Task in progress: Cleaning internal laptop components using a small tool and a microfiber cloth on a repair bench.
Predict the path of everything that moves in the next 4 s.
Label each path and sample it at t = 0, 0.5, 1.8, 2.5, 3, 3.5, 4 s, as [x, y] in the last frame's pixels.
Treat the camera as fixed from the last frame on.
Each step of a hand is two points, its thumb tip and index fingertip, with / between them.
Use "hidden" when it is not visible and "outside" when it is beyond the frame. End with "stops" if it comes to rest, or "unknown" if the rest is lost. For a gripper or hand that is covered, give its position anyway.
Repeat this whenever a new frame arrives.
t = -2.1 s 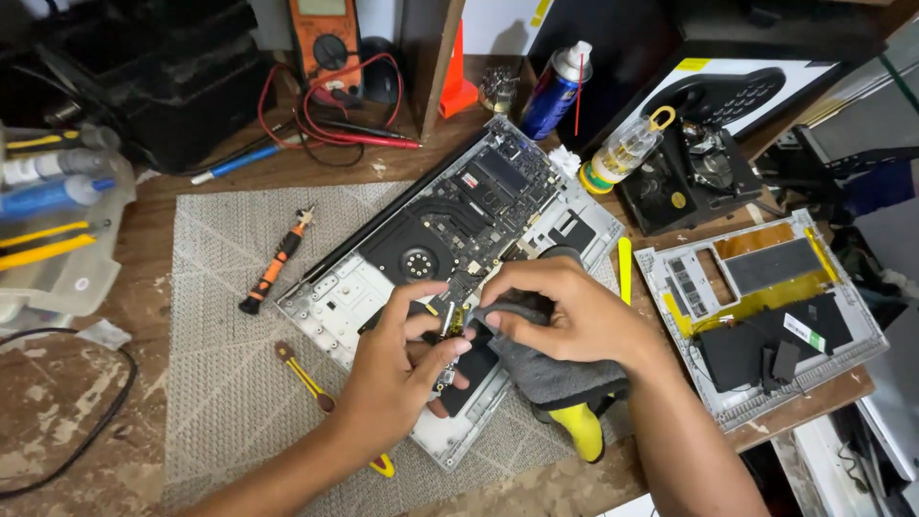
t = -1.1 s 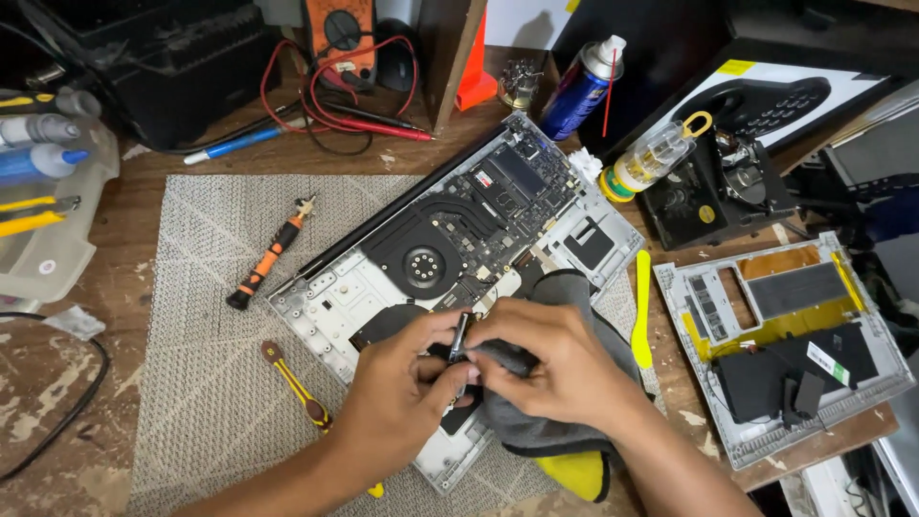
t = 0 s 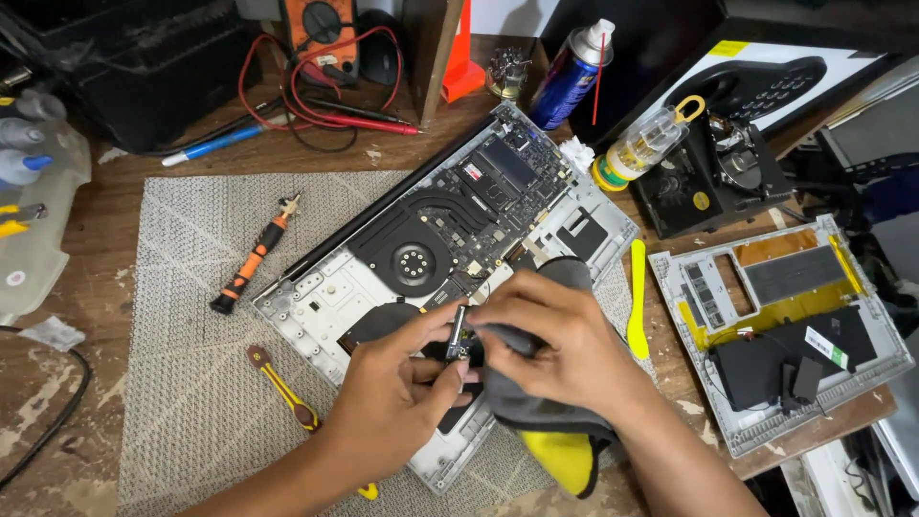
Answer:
gray and yellow microfiber cloth: [546, 408] [547, 421] [555, 407] [552, 405] [550, 403] [557, 387] [554, 417]
left hand: [463, 369]/[465, 304] [467, 375]/[461, 308] [466, 374]/[467, 303] [463, 369]/[469, 307] [461, 367]/[464, 298] [464, 368]/[467, 318] [465, 380]/[447, 282]
right hand: [479, 335]/[468, 325] [462, 360]/[462, 349] [490, 334]/[479, 331] [497, 327]/[487, 317] [481, 320]/[476, 317] [506, 290]/[500, 278] [471, 353]/[464, 338]

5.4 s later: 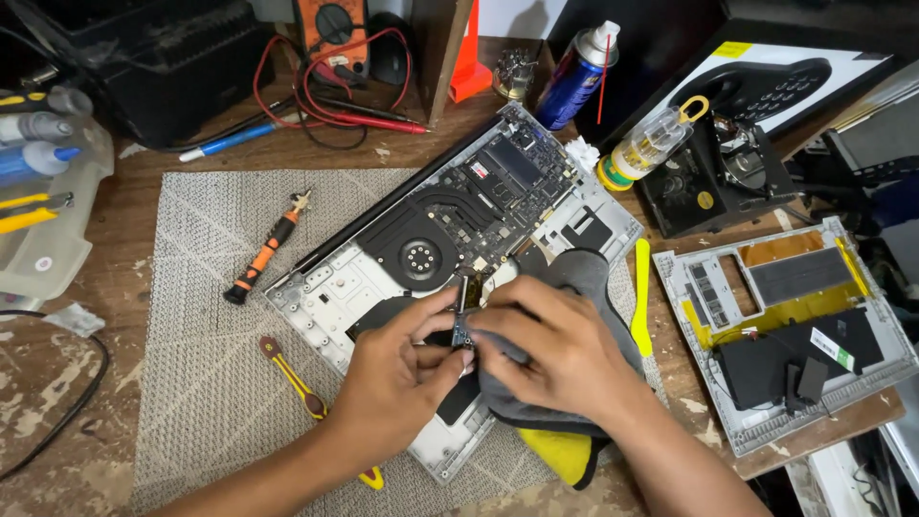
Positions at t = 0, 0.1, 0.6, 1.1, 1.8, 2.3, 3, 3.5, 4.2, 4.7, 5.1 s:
small USB port circuit board: [464, 329] [461, 330] [470, 349] [466, 351] [470, 348] [468, 346] [468, 346] [472, 351] [468, 345] stops
gray and yellow microfiber cloth: [546, 415] [545, 413] [555, 406] [555, 410] [562, 432] [570, 435] [560, 422] [566, 408] [558, 424] [556, 424] [561, 433]
left hand: [470, 364]/[459, 288] [470, 366]/[456, 283] [486, 419]/[462, 271] [480, 430]/[469, 272] [477, 440]/[483, 286] [480, 431]/[475, 279] [477, 434]/[473, 278] [484, 441]/[477, 283] [481, 433]/[474, 277] stops
right hand: [475, 333]/[473, 328] [466, 337]/[464, 329] [481, 335]/[473, 323] [476, 339]/[472, 327] [503, 393]/[477, 391] [510, 380]/[502, 379] [498, 347]/[485, 347] [508, 331]/[504, 326] [487, 352]/[482, 344] [491, 348]/[482, 346] [502, 372]/[492, 370]

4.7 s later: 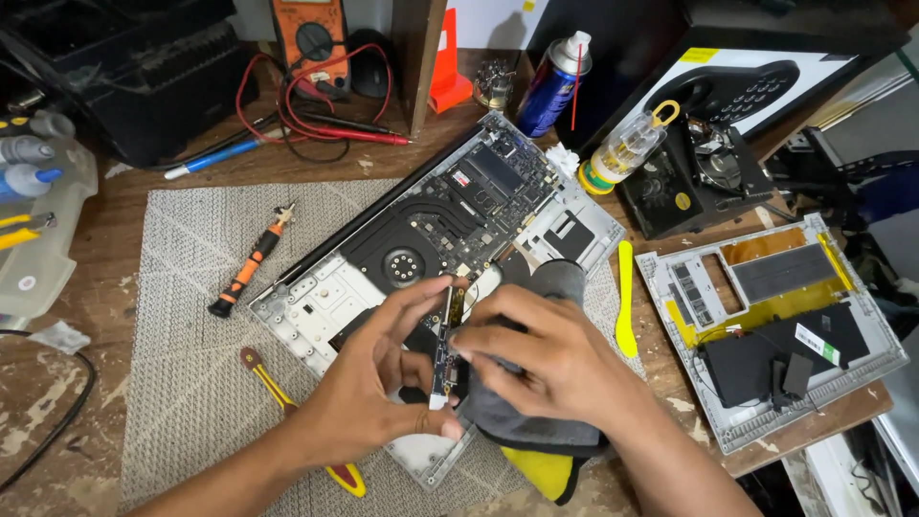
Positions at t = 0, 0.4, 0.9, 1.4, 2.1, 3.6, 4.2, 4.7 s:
small USB port circuit board: [444, 349] [444, 345] [444, 344] [439, 344] [437, 342] [402, 364] [409, 369] [402, 359]
gray and yellow microfiber cloth: [531, 424] [536, 432] [532, 429] [537, 427] [532, 442] [528, 439] [515, 446] [521, 435]
left hand: [458, 434]/[451, 282] [458, 429]/[449, 280] [457, 428]/[448, 279] [453, 427]/[446, 274] [453, 425]/[443, 276] [453, 368]/[467, 349] [455, 377]/[463, 357] [457, 373]/[465, 385]
right hand: [467, 351]/[458, 350] [478, 374]/[469, 373] [466, 364]/[457, 362] [474, 360]/[458, 357] [466, 395]/[455, 394] [467, 378]/[459, 363] [446, 383]/[438, 376] [452, 367]/[441, 360]

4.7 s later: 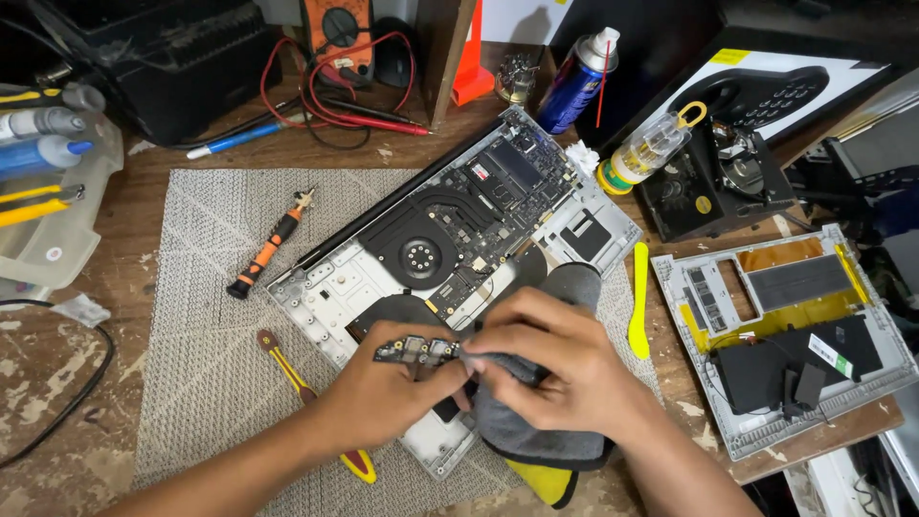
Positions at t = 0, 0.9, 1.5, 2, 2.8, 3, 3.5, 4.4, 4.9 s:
small USB port circuit board: [422, 350] [426, 327] [424, 327] [429, 326] [465, 355] [476, 364] [473, 360] stops
gray and yellow microfiber cloth: [543, 432] [549, 411] [545, 421] [550, 408] [553, 402] [561, 400] [570, 402] [552, 405] [555, 418]
left hand: [476, 367]/[483, 379] [453, 342]/[479, 374] [455, 343]/[482, 364] [457, 340]/[487, 349] [453, 390]/[510, 348] [478, 454]/[490, 319] [489, 439]/[475, 284] [491, 423]/[472, 287] [492, 424]/[477, 290]
right hand: [475, 360]/[464, 353] [491, 332]/[485, 330] [479, 345]/[473, 345] [495, 320]/[492, 315] [497, 323]/[490, 310] [501, 321]/[496, 310] [502, 323]/[498, 309] [487, 339]/[482, 326] [485, 364]/[484, 359]

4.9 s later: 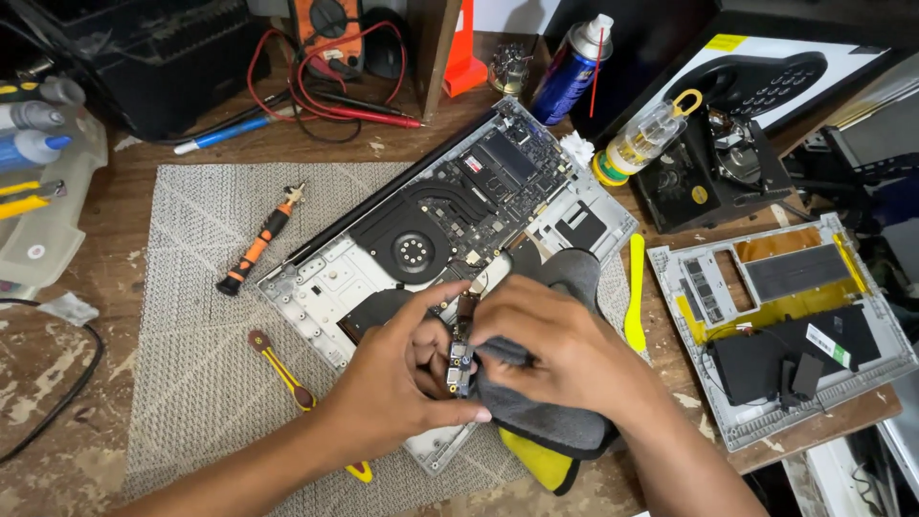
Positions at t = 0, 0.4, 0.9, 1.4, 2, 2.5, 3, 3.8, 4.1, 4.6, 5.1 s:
small USB port circuit board: [461, 348] [460, 344] [453, 328] [454, 329] [451, 320] [453, 316] [452, 312] [442, 303] [445, 306] [451, 317] [467, 343]
gray and yellow microfiber cloth: [546, 411] [545, 410] [546, 411] [541, 422] [547, 412] [539, 427] [540, 430] [541, 431] [550, 428] [546, 422] [551, 399]
left hand: [484, 417]/[467, 282] [483, 414]/[462, 278] [485, 408]/[450, 266] [487, 411]/[452, 266] [480, 394]/[443, 257] [470, 386]/[441, 259] [459, 386]/[440, 258] [452, 336]/[428, 262] [457, 339]/[429, 255] [450, 351]/[436, 253] [466, 372]/[472, 276]
right hand: [475, 357]/[474, 352] [479, 347]/[486, 336] [487, 350]/[481, 334] [459, 364]/[461, 353] [482, 353]/[478, 340] [465, 380]/[464, 365] [461, 379]/[463, 366] [463, 371]/[461, 362] [489, 373]/[480, 361] [470, 371]/[469, 365] [490, 334]/[488, 317]

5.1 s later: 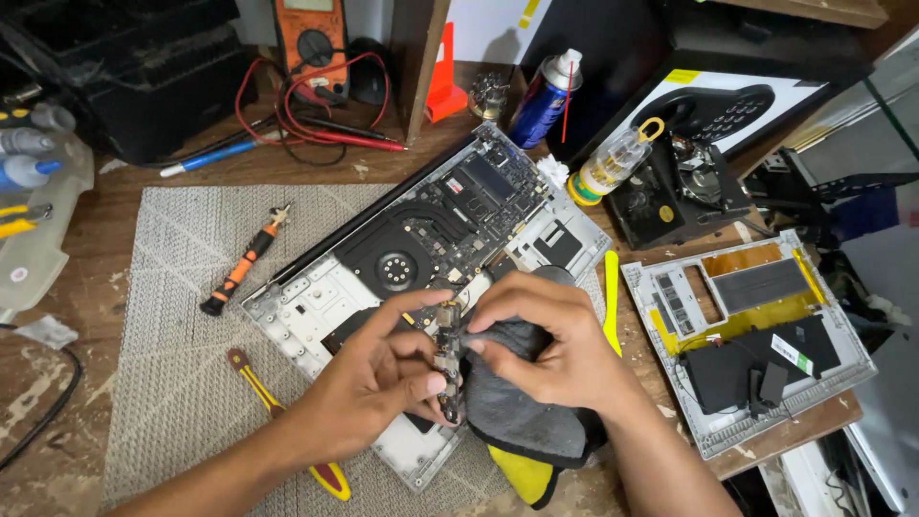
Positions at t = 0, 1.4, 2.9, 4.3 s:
small USB port circuit board: [449, 359] [438, 340] [407, 337] [410, 340]
gray and yellow microfiber cloth: [528, 409] [515, 430] [503, 434] [528, 393]
left hand: [448, 386]/[453, 294] [435, 366]/[433, 271] [429, 341]/[392, 318] [436, 353]/[396, 320]
right hand: [470, 349]/[468, 333] [463, 393]/[457, 386] [441, 374]/[465, 376] [492, 348]/[511, 343]

